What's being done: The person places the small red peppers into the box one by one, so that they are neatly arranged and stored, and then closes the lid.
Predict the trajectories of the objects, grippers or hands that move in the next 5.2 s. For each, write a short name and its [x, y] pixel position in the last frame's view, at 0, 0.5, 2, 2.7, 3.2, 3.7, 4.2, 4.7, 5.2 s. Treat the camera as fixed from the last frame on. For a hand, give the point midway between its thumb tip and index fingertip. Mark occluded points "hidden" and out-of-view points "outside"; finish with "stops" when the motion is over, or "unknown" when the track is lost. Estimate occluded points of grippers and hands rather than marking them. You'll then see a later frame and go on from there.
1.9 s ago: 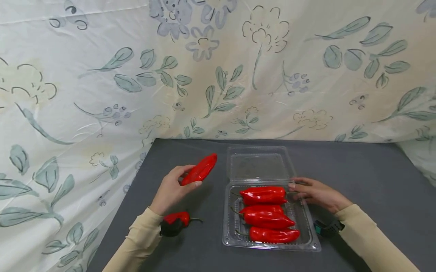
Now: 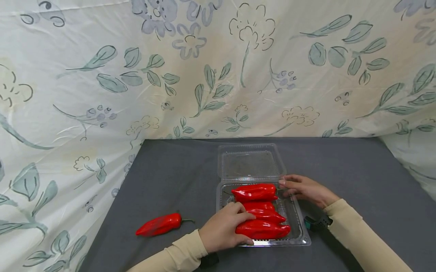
long red pepper: [160, 224] [160, 224] [160, 224] [160, 226] [162, 225] [162, 223] [167, 218] [194, 207] [230, 203]
left hand: [256, 233] [256, 234] [177, 210] [165, 225] [165, 226] [164, 225] [169, 218] [197, 205] [231, 201]

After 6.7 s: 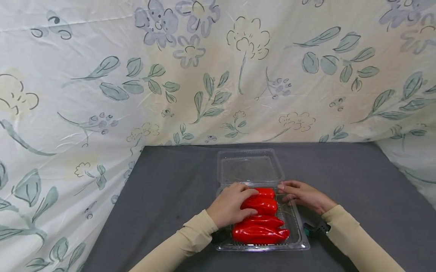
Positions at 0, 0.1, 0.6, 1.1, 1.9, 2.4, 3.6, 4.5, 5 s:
long red pepper: [258, 205] [256, 206] [250, 200] stops
clear plastic box with hinged lid: [256, 198] [256, 198] [256, 198] [256, 198] [254, 192] [253, 191] [253, 186] [253, 194] [253, 202]
left hand: [259, 204] [255, 198] [211, 173] [219, 177] [220, 170] [219, 166] [213, 152] [208, 164] [208, 183]
right hand: [282, 187] [282, 187] [285, 185] [287, 179] [282, 168] [282, 165] [288, 150] [301, 159] [305, 182]

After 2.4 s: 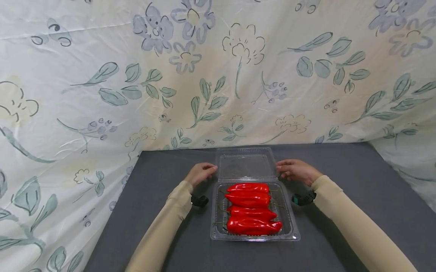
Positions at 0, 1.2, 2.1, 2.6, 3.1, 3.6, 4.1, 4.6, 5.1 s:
clear plastic box with hinged lid: [251, 193] [252, 187] [253, 194] [252, 202] [254, 205] [252, 207] stops
left hand: [218, 168] [211, 155] [207, 167] [207, 185] [211, 202] [212, 216] [214, 224] stops
right hand: [279, 166] [285, 151] [298, 160] [302, 181] [302, 200] [300, 217] [295, 224] stops

